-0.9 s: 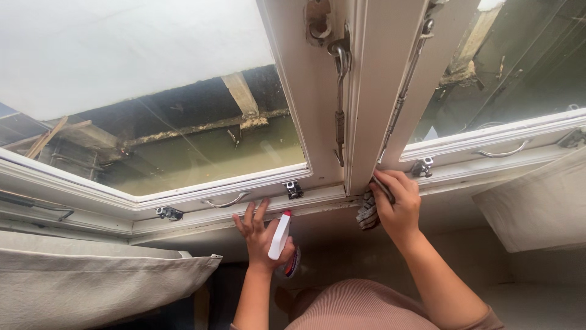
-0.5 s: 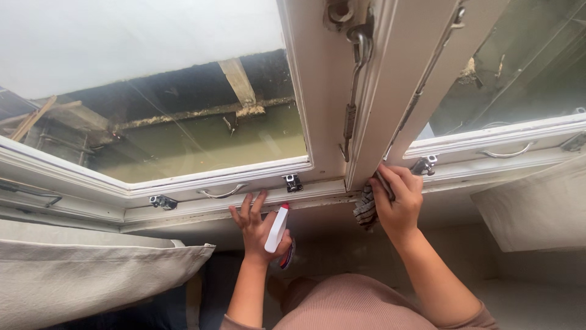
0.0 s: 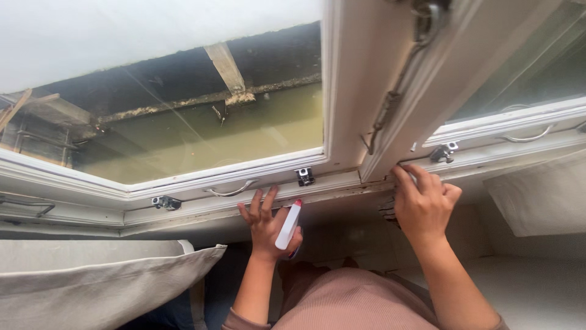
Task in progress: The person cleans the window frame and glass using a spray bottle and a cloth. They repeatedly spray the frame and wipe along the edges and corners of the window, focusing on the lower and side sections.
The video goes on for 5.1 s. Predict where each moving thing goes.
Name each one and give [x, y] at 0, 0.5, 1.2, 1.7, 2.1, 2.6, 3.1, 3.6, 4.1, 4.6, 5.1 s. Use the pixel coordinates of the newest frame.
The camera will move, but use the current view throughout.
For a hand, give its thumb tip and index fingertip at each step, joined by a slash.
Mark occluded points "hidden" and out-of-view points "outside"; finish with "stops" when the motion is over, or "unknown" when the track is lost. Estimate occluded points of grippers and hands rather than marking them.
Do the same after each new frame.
spray bottle with white head and red nozzle: [289, 229] [276, 232] [268, 242] [263, 239] [267, 237] [276, 230] [282, 229] [282, 233] [273, 241] [236, 248] [183, 248]
gray checkered cloth: [390, 208] [348, 211] [309, 218] [309, 211] [292, 220] [299, 217] [314, 220] [341, 214] [327, 216] [291, 219] [251, 221]
left hand: [298, 226]/[289, 216] [285, 231]/[278, 218] [273, 246]/[273, 225] [267, 246]/[268, 223] [273, 243]/[271, 220] [283, 238]/[281, 214] [290, 235]/[284, 214] [292, 235]/[283, 219] [282, 243]/[273, 230] [244, 249]/[235, 234] [193, 250]/[184, 228]
right hand: [399, 178]/[395, 168] [357, 200]/[366, 185] [328, 196]/[323, 182] [323, 192]/[318, 178] [310, 200]/[300, 184] [315, 199]/[306, 183] [326, 195]/[313, 180] [294, 206]/[277, 192] [279, 212]/[258, 200] [241, 214]/[221, 203] [243, 208]/[226, 202]

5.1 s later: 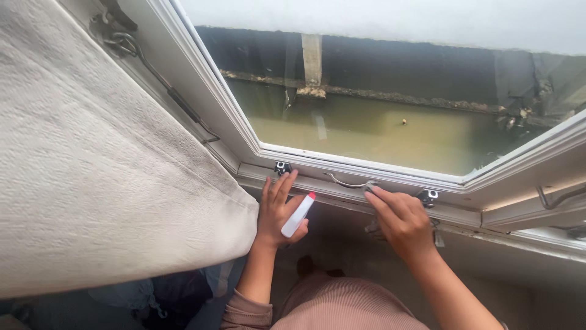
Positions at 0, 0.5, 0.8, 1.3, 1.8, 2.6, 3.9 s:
spray bottle with white head and red nozzle: [298, 216] [291, 220] [287, 224] [288, 225] [283, 223] stops
gray checkered cloth: [386, 223] [385, 218] [398, 224] [389, 216] [397, 217] [414, 231] [401, 207]
left hand: [306, 223]/[305, 199] [298, 226]/[303, 205] [295, 230]/[304, 209] [291, 232]/[303, 214] [287, 229]/[300, 213] stops
right hand: [378, 207]/[369, 195] [338, 194]/[330, 181] [351, 198]/[342, 187] [335, 193]/[329, 184] [352, 196]/[346, 194] [377, 201]/[374, 195] [357, 190]/[348, 179]

